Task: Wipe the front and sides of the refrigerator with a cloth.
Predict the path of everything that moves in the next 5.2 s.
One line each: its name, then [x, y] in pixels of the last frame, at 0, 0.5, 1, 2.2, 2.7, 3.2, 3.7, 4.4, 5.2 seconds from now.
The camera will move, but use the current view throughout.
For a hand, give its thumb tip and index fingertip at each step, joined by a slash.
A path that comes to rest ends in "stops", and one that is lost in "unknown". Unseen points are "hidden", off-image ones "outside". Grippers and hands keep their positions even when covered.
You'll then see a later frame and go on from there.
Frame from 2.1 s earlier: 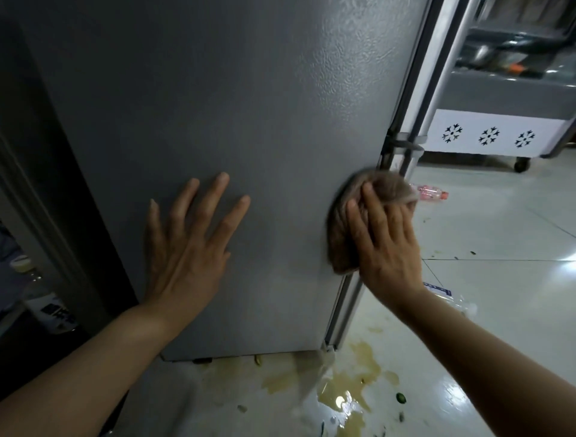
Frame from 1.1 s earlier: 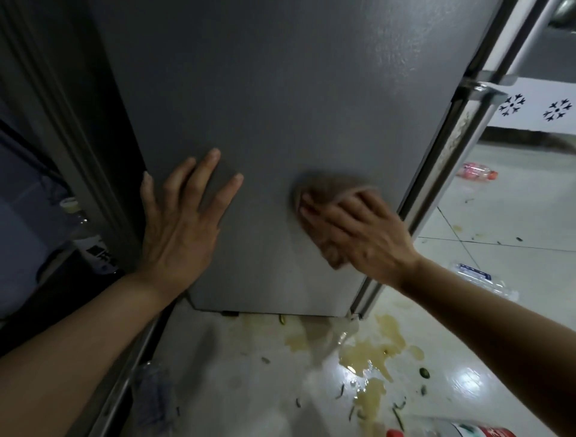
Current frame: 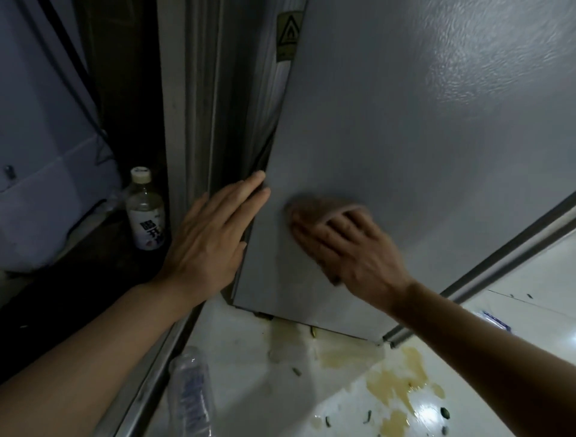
brown cleaning cloth: [324, 225] [288, 206] [264, 247] [388, 252] [453, 255] [461, 277] [407, 319] [359, 316] [327, 285]
left hand: [240, 247]/[263, 187] [210, 244]/[206, 182] [207, 269]/[207, 215] [270, 256]/[250, 210] [271, 252]/[248, 211] [271, 250]/[247, 211] [275, 250]/[248, 208] [260, 266]/[242, 242] [243, 285]/[239, 246]
right hand: [327, 249]/[297, 218] [299, 237]/[266, 207] [277, 280]/[251, 264] [378, 269]/[365, 249] [440, 265]/[433, 252] [444, 284]/[437, 274] [407, 332]/[394, 315] [388, 348]/[348, 326] [338, 302]/[313, 288]

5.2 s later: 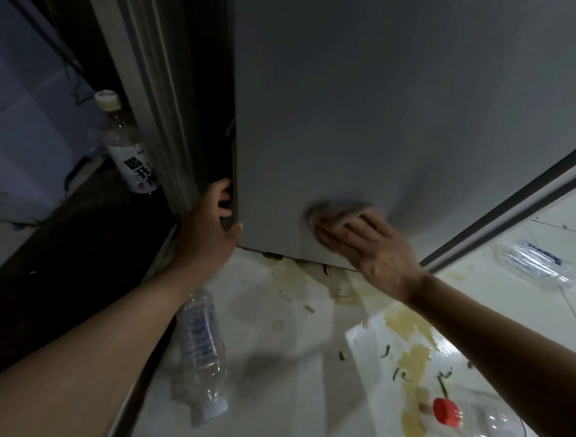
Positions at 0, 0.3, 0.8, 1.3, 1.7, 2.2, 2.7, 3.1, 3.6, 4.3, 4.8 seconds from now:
brown cleaning cloth: [337, 218] [285, 232] [262, 185] [253, 239] [353, 256] [276, 245] [383, 266] [427, 265] [437, 277] [429, 270] outside
left hand: [242, 223]/[233, 180] [240, 231]/[238, 187] [201, 232]/[198, 190] [221, 249]/[221, 205] [246, 240]/[235, 187] [249, 239]/[238, 186] [312, 251]/[345, 221] [310, 266]/[354, 225] [378, 256]/[427, 227] [423, 227]/[448, 199] outside
right hand: [351, 237]/[321, 222] [302, 257]/[275, 243] [267, 217]/[246, 200] [275, 262]/[239, 255] [390, 274]/[341, 269] [297, 268]/[265, 259] [414, 286]/[385, 272] [443, 305]/[431, 292] [446, 283]/[458, 264] [417, 272]/[446, 259] outside

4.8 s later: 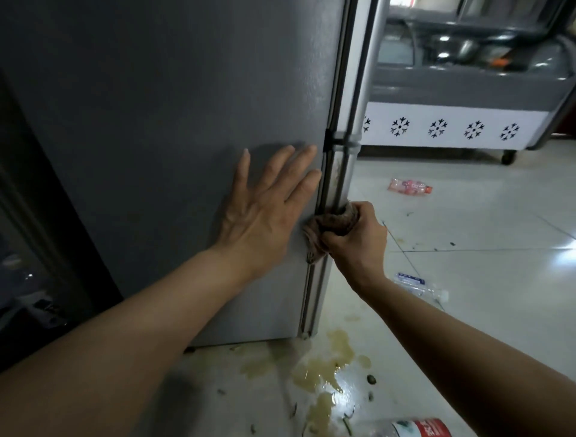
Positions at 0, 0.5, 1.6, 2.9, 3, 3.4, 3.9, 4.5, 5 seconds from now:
brown cleaning cloth: [326, 231] [338, 153] outside outside outside outside outside outside outside
left hand: [279, 211]/[307, 166] [267, 165]/[307, 110] outside outside outside unknown
right hand: [320, 230]/[342, 212] [336, 144]/[363, 122] outside outside outside outside outside outside outside

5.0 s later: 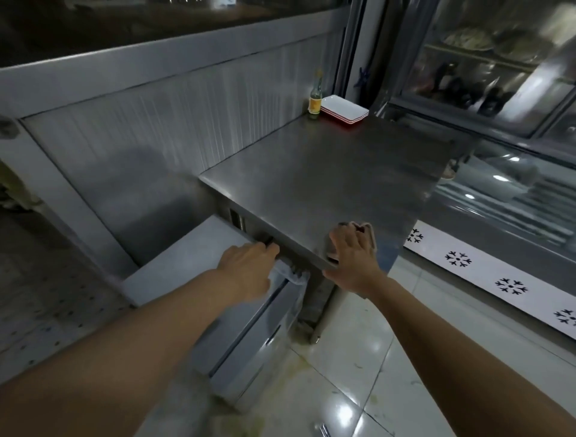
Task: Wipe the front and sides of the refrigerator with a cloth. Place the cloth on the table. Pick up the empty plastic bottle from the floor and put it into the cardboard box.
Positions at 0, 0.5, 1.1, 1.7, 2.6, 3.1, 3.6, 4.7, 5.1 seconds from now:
brown cleaning cloth: [351, 241] [337, 248] [337, 248] hidden hidden hidden hidden hidden hidden
clear plastic bottle with blue label and white cap: [127, 398] [127, 398] [127, 398] [127, 398] [152, 384] [179, 417] [194, 433] outside outside
left hand: [270, 272]/[275, 249] [120, 337]/[149, 304] outside/[44, 436] outside/[66, 426] [156, 395]/[151, 373] [174, 430]/[180, 400] outside/[196, 417] outside outside/[336, 432]
right hand: [322, 266]/[332, 231] [195, 371]/[224, 321] outside outside outside/[183, 435] outside outside outside outside

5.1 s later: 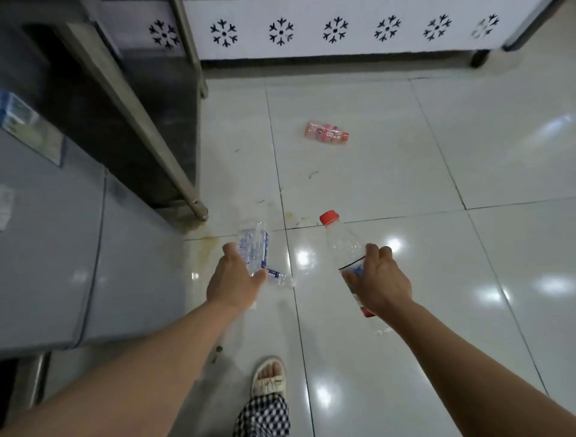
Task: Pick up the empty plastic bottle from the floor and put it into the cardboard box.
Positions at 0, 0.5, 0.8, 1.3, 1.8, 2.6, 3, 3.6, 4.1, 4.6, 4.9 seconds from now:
clear plastic bottle with blue label and white cap: [252, 254] [241, 244] [249, 270] [256, 286] [260, 284] stops
clear plastic bottle with red cap and red label: [352, 266] [309, 220] [297, 235] [281, 256] stops
pink plastic bottle: [327, 133] [327, 133] [327, 133] [327, 133] [327, 133] [327, 133] [327, 133] [319, 135] [318, 136] [309, 152] [299, 193]
left hand: [261, 268]/[234, 251] [254, 249]/[228, 247] [262, 269]/[238, 277] [267, 285]/[248, 293] [267, 268]/[247, 270] [304, 146]/[283, 141] [330, 120]/[312, 120] [316, 155]/[304, 155] [313, 160]/[297, 162] [313, 185]/[296, 193] [305, 238]/[287, 249]
right hand: [347, 266]/[365, 252] [306, 219]/[314, 210] [293, 234]/[298, 226] [280, 255]/[282, 246] [295, 244]/[289, 228] [351, 123]/[344, 107] [363, 108]/[357, 99] [327, 142]/[326, 123] [327, 140]/[323, 127] [317, 156]/[311, 143] [308, 198]/[300, 183]

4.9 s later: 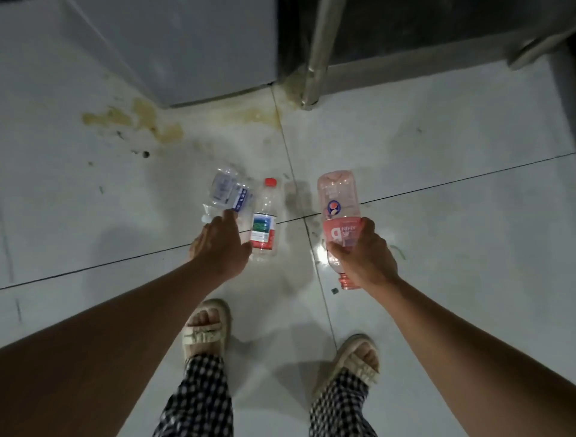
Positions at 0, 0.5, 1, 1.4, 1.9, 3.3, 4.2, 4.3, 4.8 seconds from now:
clear plastic bottle with blue label and white cap: [220, 191] [220, 191] [223, 190] [206, 180] [161, 95] hidden hidden hidden hidden
pink plastic bottle: [341, 225] [275, 210] [279, 200] [281, 203] [278, 142] hidden hidden hidden hidden
left hand: [253, 240]/[236, 213] [197, 226]/[184, 207] [226, 206]/[210, 194] [210, 198]/[189, 186] [161, 136]/[123, 101] unknown
right hand: [329, 240]/[359, 225] [261, 221]/[289, 209] [264, 209]/[290, 199] [266, 213]/[292, 202] [254, 167]/[314, 134] unknown

